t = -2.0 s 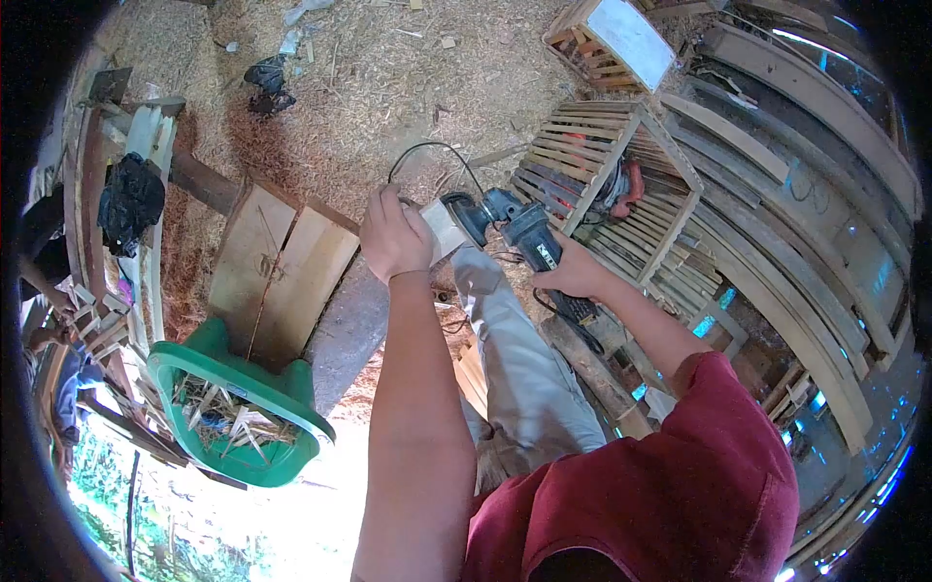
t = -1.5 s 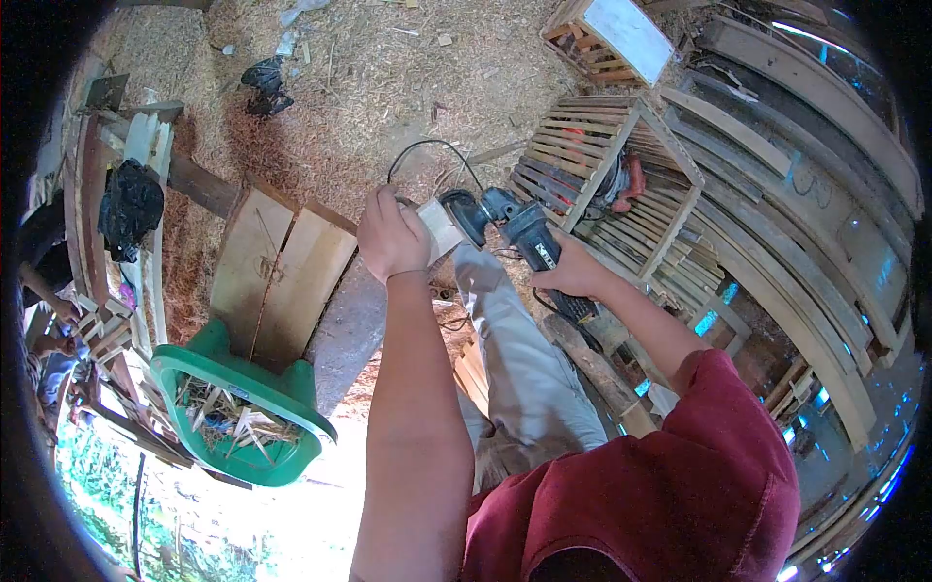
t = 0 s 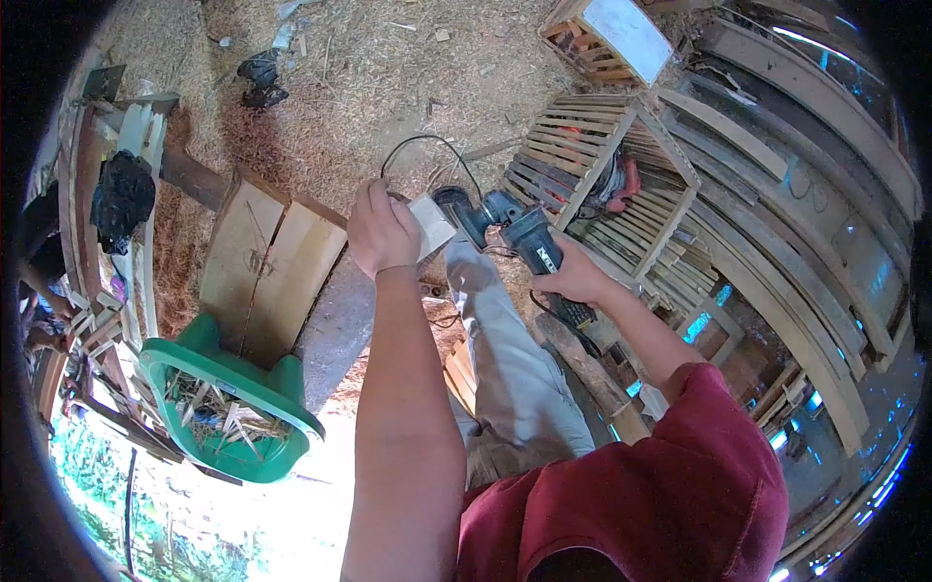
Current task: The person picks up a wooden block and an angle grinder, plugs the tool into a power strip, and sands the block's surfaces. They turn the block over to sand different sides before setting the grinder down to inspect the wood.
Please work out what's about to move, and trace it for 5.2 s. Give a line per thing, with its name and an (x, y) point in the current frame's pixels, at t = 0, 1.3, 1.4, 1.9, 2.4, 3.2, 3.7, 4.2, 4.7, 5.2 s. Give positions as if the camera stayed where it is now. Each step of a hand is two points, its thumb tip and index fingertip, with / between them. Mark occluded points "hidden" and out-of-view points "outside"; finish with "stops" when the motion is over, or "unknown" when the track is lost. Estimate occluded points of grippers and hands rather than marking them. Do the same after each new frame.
dark angle grinder: (532, 242) (526, 242) (525, 242) (524, 239) (524, 234) (519, 223) stops
right hand: (532, 285)/(536, 252) (528, 291)/(534, 263) (527, 290)/(535, 260) (525, 284)/(530, 259) (525, 279)/(528, 247) (518, 271)/(521, 240) (515, 269)/(520, 237) (522, 273)/(523, 228) stops

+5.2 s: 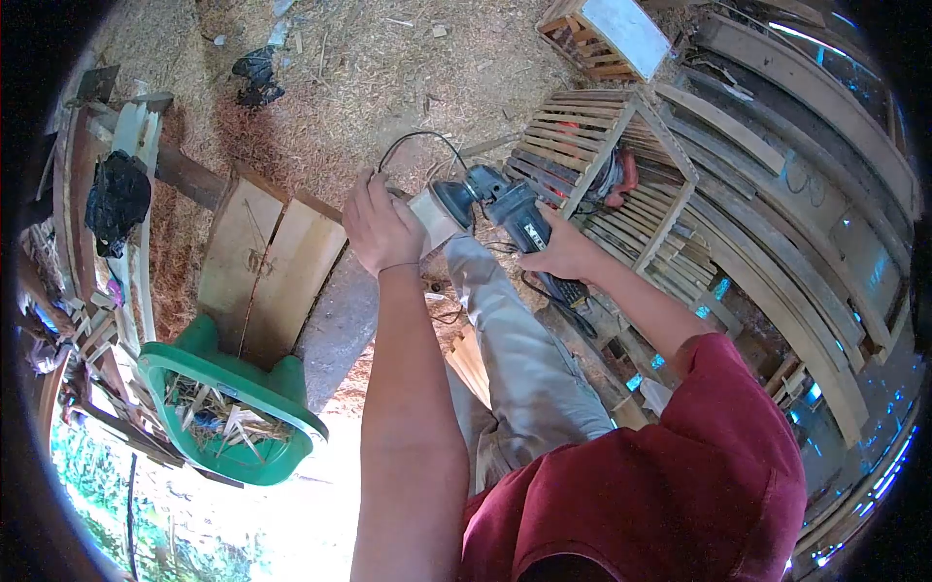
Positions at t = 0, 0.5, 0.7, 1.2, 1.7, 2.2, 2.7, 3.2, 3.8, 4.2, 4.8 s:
dark angle grinder: (520, 218) (525, 224) (521, 221) (520, 221) (519, 219) (519, 220) (520, 220) (515, 211) (515, 211) (522, 219) (542, 196)
right hand: (521, 263)/(529, 227) (523, 269)/(529, 238) (521, 266)/(529, 238) (525, 266)/(530, 238) (521, 265)/(525, 237) (519, 263)/(525, 235) (518, 264)/(523, 233) (518, 257)/(522, 227) (514, 259)/(522, 222) (520, 262)/(528, 226) (538, 241)/(540, 200)

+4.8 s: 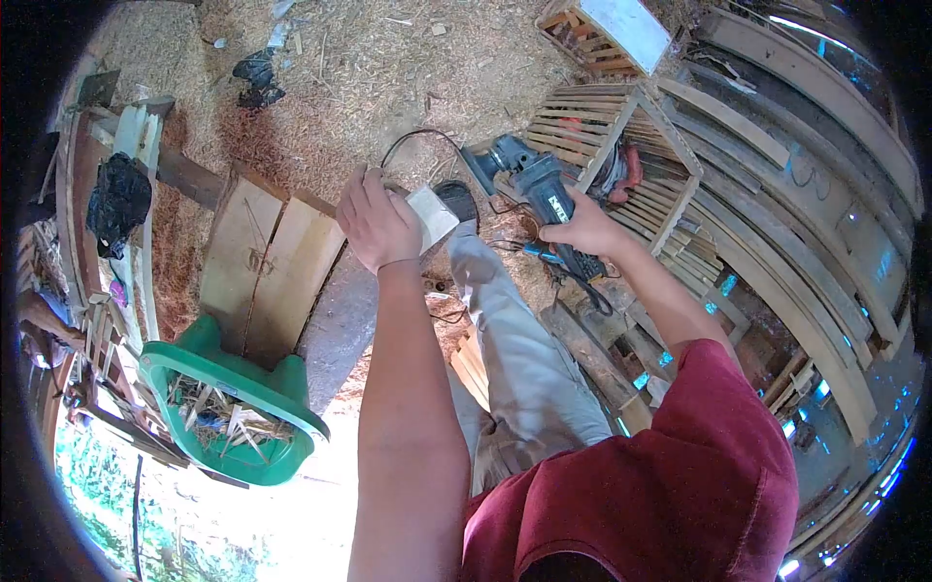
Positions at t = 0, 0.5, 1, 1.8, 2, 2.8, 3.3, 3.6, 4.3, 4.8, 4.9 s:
dark angle grinder: (543, 191) (517, 206) (521, 206) (521, 210) (521, 212) (523, 215) (516, 205) (524, 216) (522, 214) (521, 195) (526, 188)
right hand: (540, 236)/(542, 195) (521, 251)/(524, 210) (525, 250)/(526, 211) (526, 257)/(532, 209) (526, 258)/(533, 213) (522, 261)/(529, 224) (518, 249)/(527, 212) (526, 259)/(528, 221) (523, 256)/(532, 216) (518, 240)/(520, 210) (523, 233)/(525, 197)

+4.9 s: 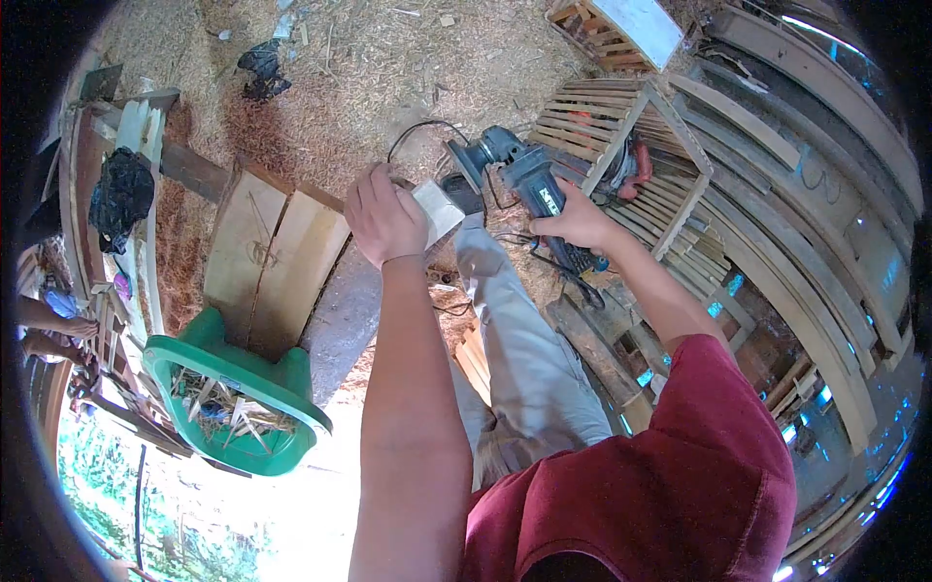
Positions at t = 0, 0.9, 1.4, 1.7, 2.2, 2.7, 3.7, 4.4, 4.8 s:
dark angle grinder: (534, 183) (530, 206) (524, 200) (529, 205) (523, 201) (527, 203) (529, 204) (566, 193) (587, 242)
left hand: (399, 190)/(384, 165) (399, 186)/(385, 162) (399, 187)/(385, 162) (398, 187)/(384, 162) (398, 189)/(383, 161) (395, 188)/(381, 160) (395, 188)/(382, 163) (396, 185)/(382, 163) (466, 230)/(442, 189)
right hand: (531, 229)/(533, 193) (530, 252)/(538, 213) (525, 245)/(530, 210) (531, 249)/(534, 211) (524, 246)/(529, 211) (530, 247)/(533, 211) (531, 245)/(534, 205) (552, 228)/(561, 202) (569, 274)/(577, 254)

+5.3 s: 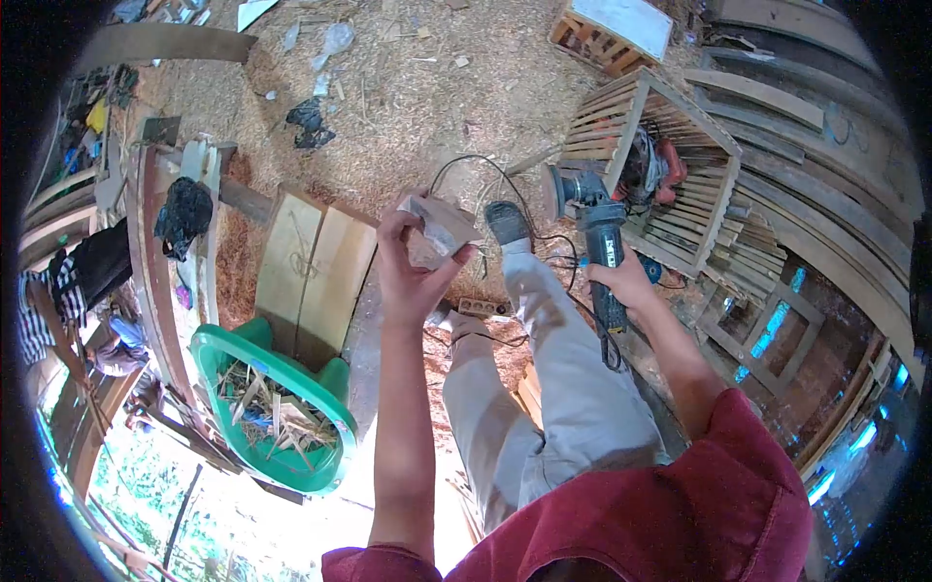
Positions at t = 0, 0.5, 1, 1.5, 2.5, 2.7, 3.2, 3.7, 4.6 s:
small wooden block: (441, 227) (421, 254) (422, 238) stops
dark angle grinder: (603, 236) (584, 236) (554, 247) (523, 241) (502, 262) (504, 263) (497, 265) (490, 256) (497, 262)
left hand: (470, 251)/(414, 214) (429, 294)/(362, 266) (443, 275)/(390, 261) (384, 250)/(353, 250) (368, 221)/(337, 219) (372, 218)/(340, 214) (372, 218)/(338, 207) stops
right hand: (586, 272)/(595, 249) (568, 275)/(579, 251) (536, 291)/(549, 258) (530, 289)/(540, 245) (511, 311)/(521, 265) (511, 313)/(521, 268) (508, 314)/(521, 279) (502, 303)/(511, 259) (508, 313)/(522, 275)

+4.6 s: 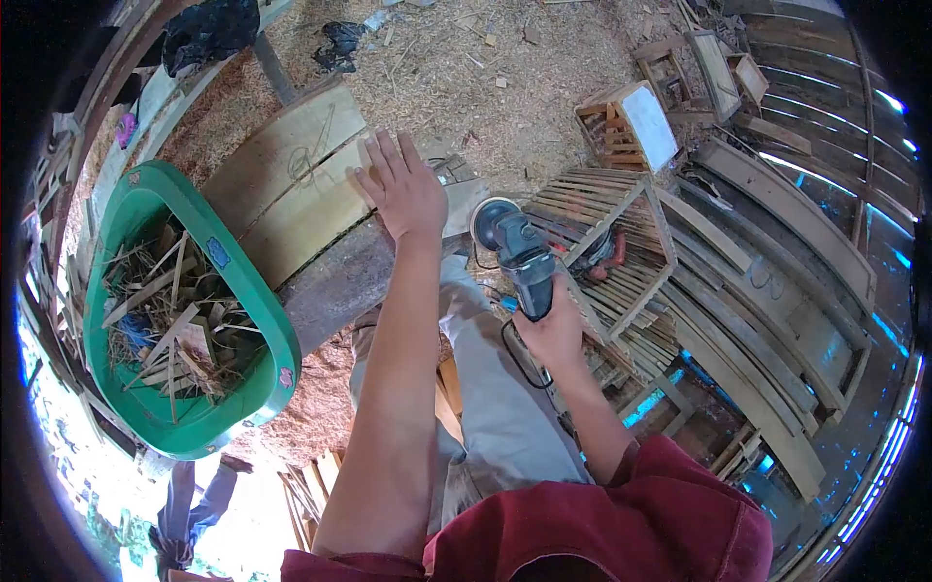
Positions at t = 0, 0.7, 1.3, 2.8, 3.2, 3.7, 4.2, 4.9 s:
small wooden block: (459, 207) (447, 211) (445, 210) (438, 214) (434, 214) (455, 214) (463, 238) (430, 236)
dark angle grinder: (527, 262) (511, 245) (541, 245) (522, 254) (517, 237) (573, 241) (574, 260) (563, 269)
left hand: (421, 165)/(398, 134) (413, 173)/(393, 135) (392, 186)/(362, 161) (399, 203)/(357, 181) (398, 205)/(357, 183) (436, 249)/(420, 209) (464, 286)/(468, 213) (428, 269)/(390, 224)
right hand: (518, 310)/(544, 281) (509, 295)/(536, 254) (531, 292)/(558, 260) (512, 300)/(539, 271) (511, 284)/(534, 250) (551, 282)/(581, 257) (552, 298)/(576, 279) (546, 312)/(572, 283)

